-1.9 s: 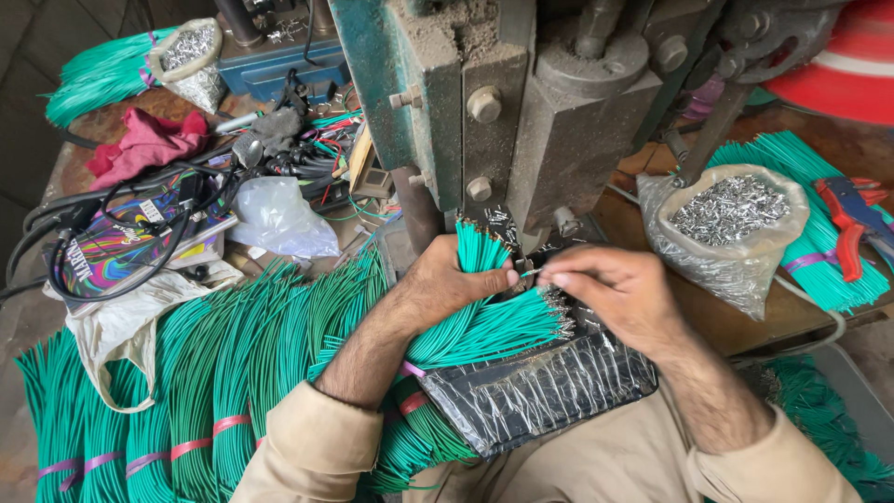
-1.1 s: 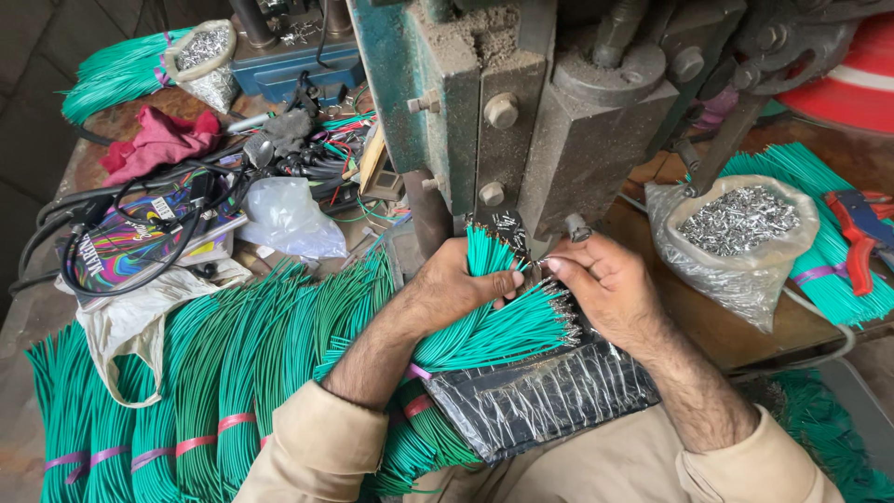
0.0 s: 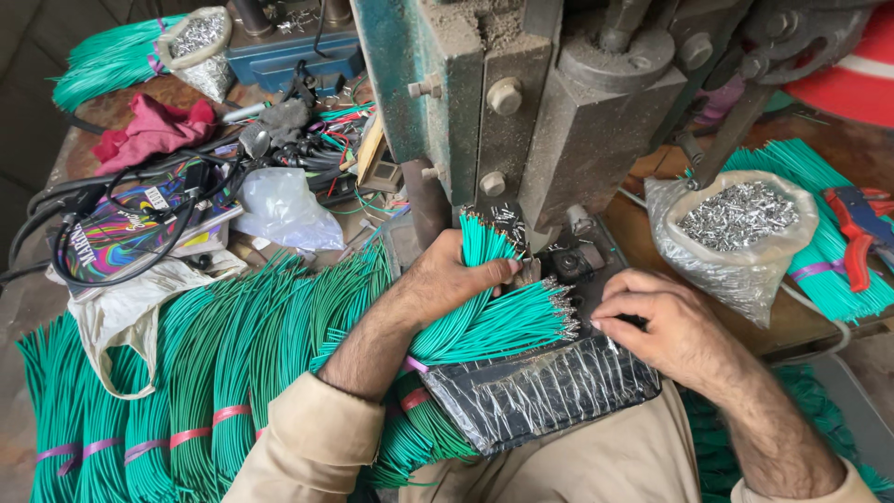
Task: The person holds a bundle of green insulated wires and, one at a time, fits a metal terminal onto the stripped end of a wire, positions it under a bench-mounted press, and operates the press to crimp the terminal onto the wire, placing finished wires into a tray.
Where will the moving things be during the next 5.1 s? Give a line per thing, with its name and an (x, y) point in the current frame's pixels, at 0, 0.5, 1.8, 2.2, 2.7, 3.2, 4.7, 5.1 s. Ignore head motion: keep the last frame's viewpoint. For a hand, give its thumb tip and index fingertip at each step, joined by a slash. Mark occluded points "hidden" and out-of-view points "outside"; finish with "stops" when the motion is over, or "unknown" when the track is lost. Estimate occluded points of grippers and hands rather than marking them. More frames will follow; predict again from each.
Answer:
left hand: (515, 272)/(507, 279) (512, 269)/(508, 274) (521, 275)/(517, 273) (523, 271)/(516, 273) (519, 264)/(513, 270) (524, 275)/(519, 278) (529, 262)/(526, 263) (531, 271)/(526, 261)
right hand: (600, 326)/(597, 315) (570, 256)/(566, 247) (608, 320)/(619, 316) (564, 262)/(558, 254) (553, 259)/(549, 253) (605, 315)/(597, 302) (562, 258)/(554, 249) (707, 202)/(711, 191)

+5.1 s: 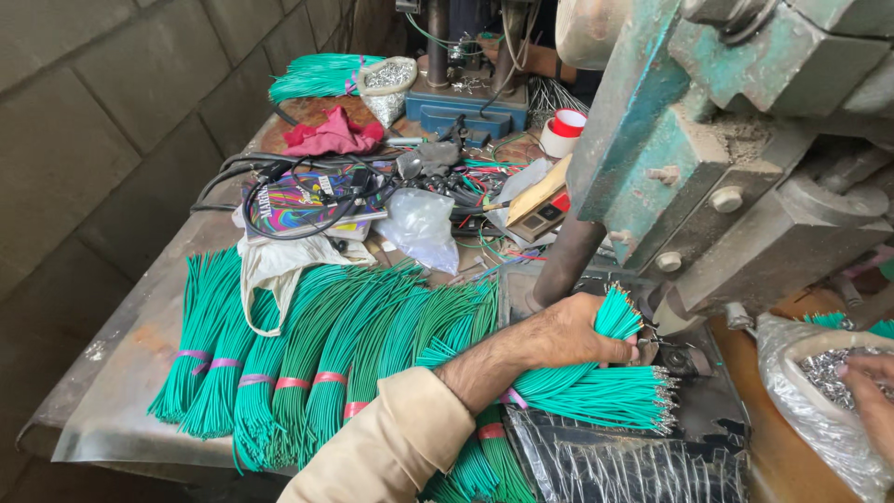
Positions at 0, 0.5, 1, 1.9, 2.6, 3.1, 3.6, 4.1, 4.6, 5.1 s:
small silver metal terminal: hidden hidden hidden (729, 411) (652, 347) (652, 347) (647, 348) hidden hidden hidden
left hand: (632, 357)/(628, 347) (633, 359)/(629, 351) (635, 357)/(631, 354) (634, 349)/(634, 345) (635, 352)/(632, 356) (621, 346)/(628, 350) (620, 348)/(618, 356) (643, 363)/(638, 350) (649, 357)/(637, 364) (646, 356)/(638, 358)
right hand: (823, 356)/(829, 347) (843, 336)/(842, 344) (713, 441)/(710, 428) (742, 416)/(739, 404) (668, 356)/(662, 346) (665, 353)/(659, 348) (662, 357)/(658, 351) (727, 432)/(727, 420) (727, 434)/(729, 421) (737, 391)/(736, 377)

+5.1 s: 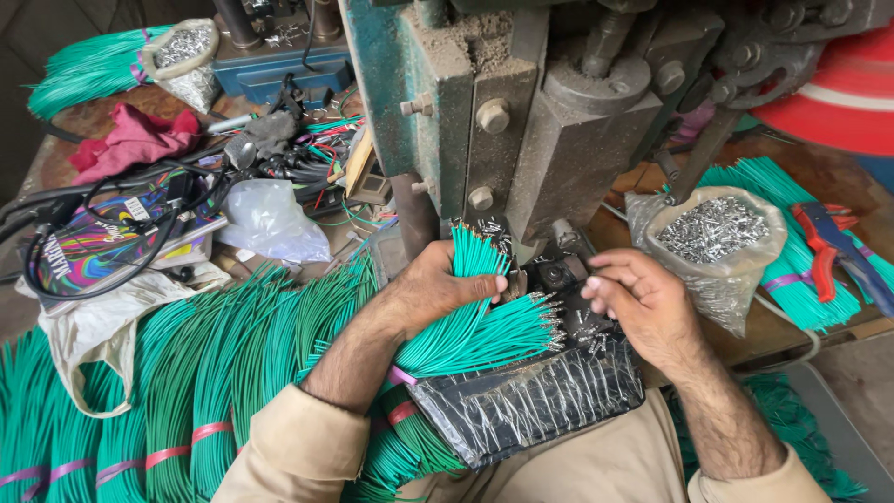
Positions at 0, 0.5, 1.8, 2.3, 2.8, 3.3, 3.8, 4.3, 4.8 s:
right hand: (596, 283)/(593, 271) (532, 271)/(526, 266) (594, 315)/(595, 304) (547, 268)/(539, 256) (537, 270)/(532, 262) (579, 307)/(575, 295) (555, 277)/(548, 266) (537, 274)/(535, 270) (582, 307)/(573, 295)

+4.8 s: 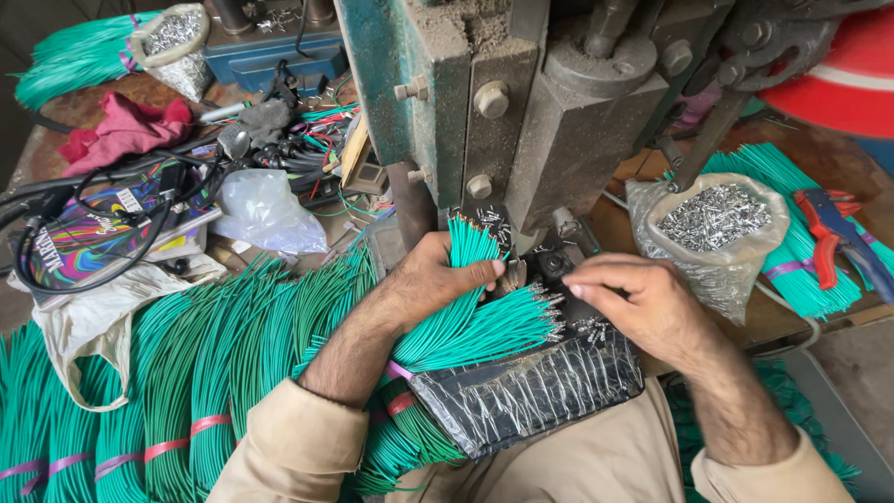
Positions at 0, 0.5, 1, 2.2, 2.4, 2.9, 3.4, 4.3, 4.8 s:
small silver metal terminal: hidden hidden hidden hidden (535, 252) (529, 253) (524, 255) (538, 273) hidden
right hand: (579, 297)/(570, 285) (593, 295)/(586, 282) (542, 258)/(534, 249) (587, 275)/(580, 271) (566, 255)/(559, 245) (543, 259)/(538, 251) (539, 259)/(531, 255) (555, 276)/(545, 267) (602, 276)/(597, 272)

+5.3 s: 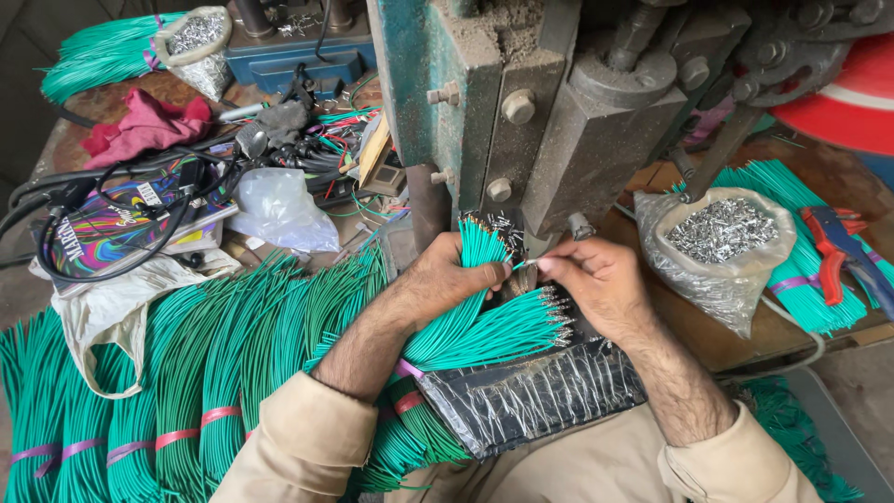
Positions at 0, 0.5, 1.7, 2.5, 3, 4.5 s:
right hand: (545, 264)/(539, 256) (544, 265)/(544, 267) (548, 263)/(540, 259) (571, 278)/(562, 267) (585, 303)/(587, 298) (547, 262)/(544, 258)

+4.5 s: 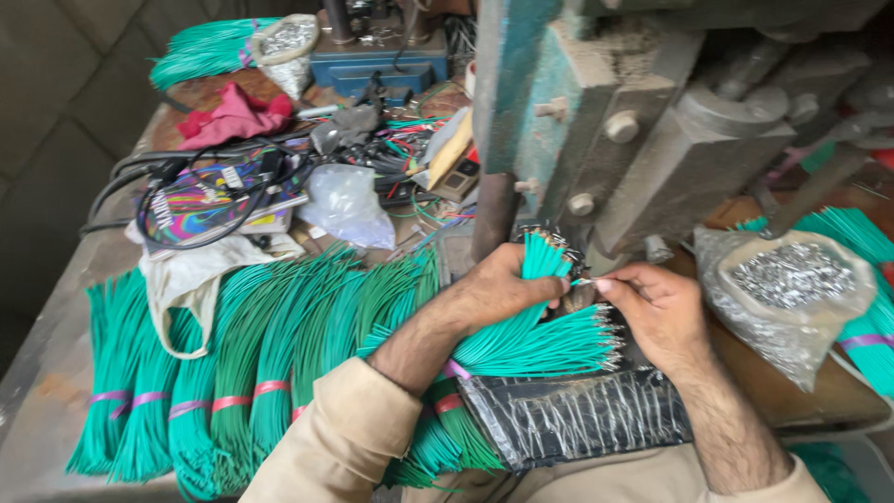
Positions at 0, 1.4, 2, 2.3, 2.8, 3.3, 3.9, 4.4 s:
small silver metal terminal: hidden hidden (595, 283) (589, 284) (609, 305) hidden hidden hidden
small silver metal terminal: hidden hidden hidden hidden hidden (641, 316) (588, 285) (585, 286)
right hand: (602, 287)/(598, 282) (646, 355)/(646, 347) (605, 287)/(599, 279) (602, 290)/(595, 285) (623, 313)/(613, 302) (655, 325)/(644, 310) (600, 289)/(595, 284) (601, 295)/(595, 289)

